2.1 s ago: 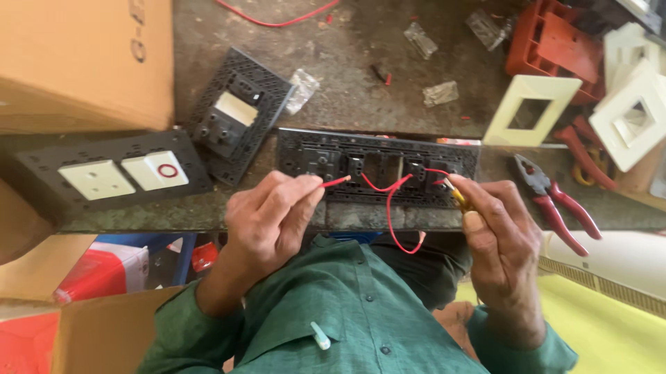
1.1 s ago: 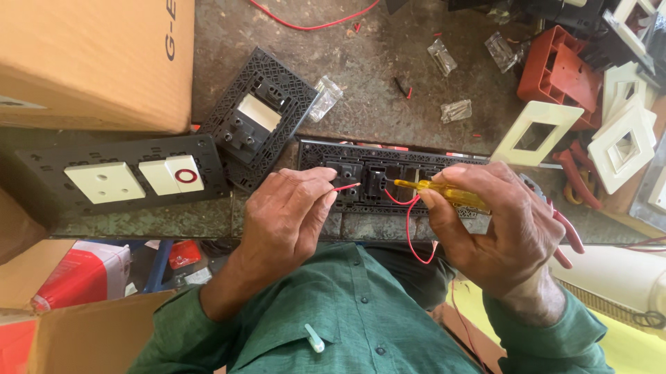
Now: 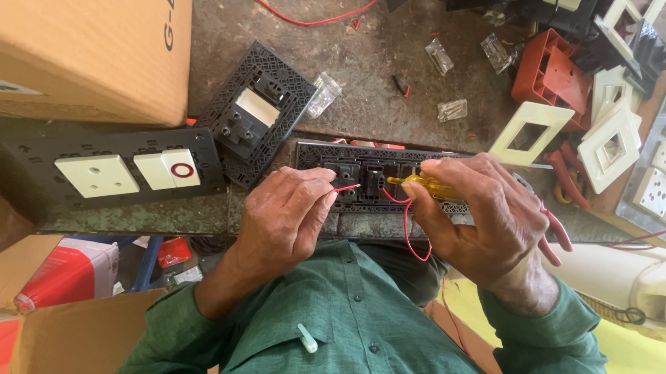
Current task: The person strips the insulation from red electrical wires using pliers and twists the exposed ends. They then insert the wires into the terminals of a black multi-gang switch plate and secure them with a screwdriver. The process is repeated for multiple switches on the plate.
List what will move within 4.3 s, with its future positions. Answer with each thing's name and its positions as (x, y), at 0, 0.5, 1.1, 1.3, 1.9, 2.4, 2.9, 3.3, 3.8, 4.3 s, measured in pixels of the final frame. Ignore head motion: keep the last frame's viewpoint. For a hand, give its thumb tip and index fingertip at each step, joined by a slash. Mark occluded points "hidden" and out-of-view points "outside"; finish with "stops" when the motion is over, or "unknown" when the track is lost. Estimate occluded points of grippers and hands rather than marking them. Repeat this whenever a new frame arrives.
yellow tester screwdriver: (431, 186) (422, 191) (414, 191) (403, 190) (401, 186) hidden hidden hidden (457, 201) (429, 207)
short red wire: (342, 188) (343, 188) (341, 189) (340, 189) (340, 187) (345, 187) (246, 188) (184, 189) (356, 212) (391, 215)
left hand: (334, 197)/(329, 183) (334, 197)/(329, 184) (334, 196)/(328, 184) (332, 195)/(329, 184) (329, 194)/(327, 183) (329, 194)/(331, 183) (209, 174)/(203, 164) (184, 146)/(175, 137) (343, 217)/(338, 210) (370, 222)/(384, 209)
right hand: (408, 182)/(436, 161) (398, 193)/(412, 174) (402, 203)/(407, 180) (401, 210)/(403, 179) (397, 210)/(404, 179) (402, 222)/(410, 200) (399, 217)/(397, 189) (401, 208)/(391, 167) (442, 210)/(425, 183) (405, 203)/(404, 204)

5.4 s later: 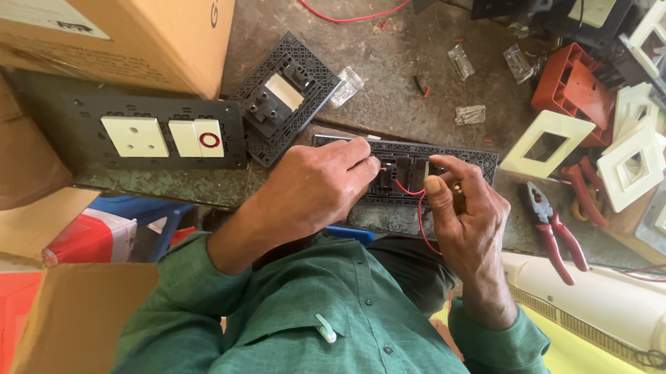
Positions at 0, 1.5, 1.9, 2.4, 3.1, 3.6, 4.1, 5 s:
yellow tester screwdriver: (456, 187) (456, 179) (452, 174) (429, 179) (422, 176) (425, 176) (424, 173) (393, 167)
right hand: (429, 177)/(440, 157) (436, 185)/(486, 158) (429, 179)/(474, 153) (403, 176)/(432, 155) (398, 179)/(424, 141) (396, 171)/(433, 136) (402, 178)/(437, 137) (428, 180)/(413, 157)

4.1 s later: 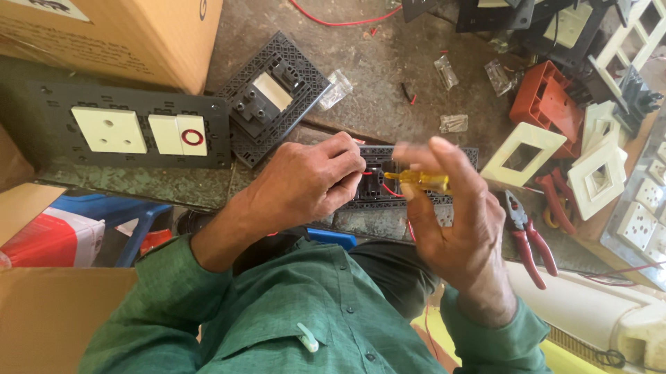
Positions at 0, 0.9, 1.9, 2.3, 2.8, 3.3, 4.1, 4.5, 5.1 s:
yellow tester screwdriver: (423, 180) (391, 173) (402, 159) (408, 153) (345, 272) (287, 237) (272, 252) (281, 253) (305, 263)
short red wire: (366, 173) (364, 173) (366, 174) (353, 173) (358, 202) (313, 186) (324, 191) (347, 202) (357, 204)
long black multi-gang switch plate: (387, 176) (387, 176) (364, 185) (373, 182) (395, 173) stops
red-handled pliers: (526, 231) (526, 231) (526, 231) (526, 231) (526, 231) (532, 238) (461, 274) (379, 257) (343, 239)
left hand: (357, 181)/(356, 173) (357, 179)/(358, 170) (359, 179)/(358, 171) (365, 181)/(364, 166) (345, 270)/(357, 262) (309, 232)/(300, 213) (306, 225)/(305, 210) (319, 233)/(322, 223) (323, 238)/(326, 230)
right hand: (400, 184)/(438, 146) (424, 187)/(411, 164) (412, 195)/(418, 181) (443, 197)/(444, 162) (358, 288)/(381, 275) (492, 267)/(546, 246) (442, 299)/(433, 275) (377, 288)/(365, 265) (342, 269)/(350, 226)

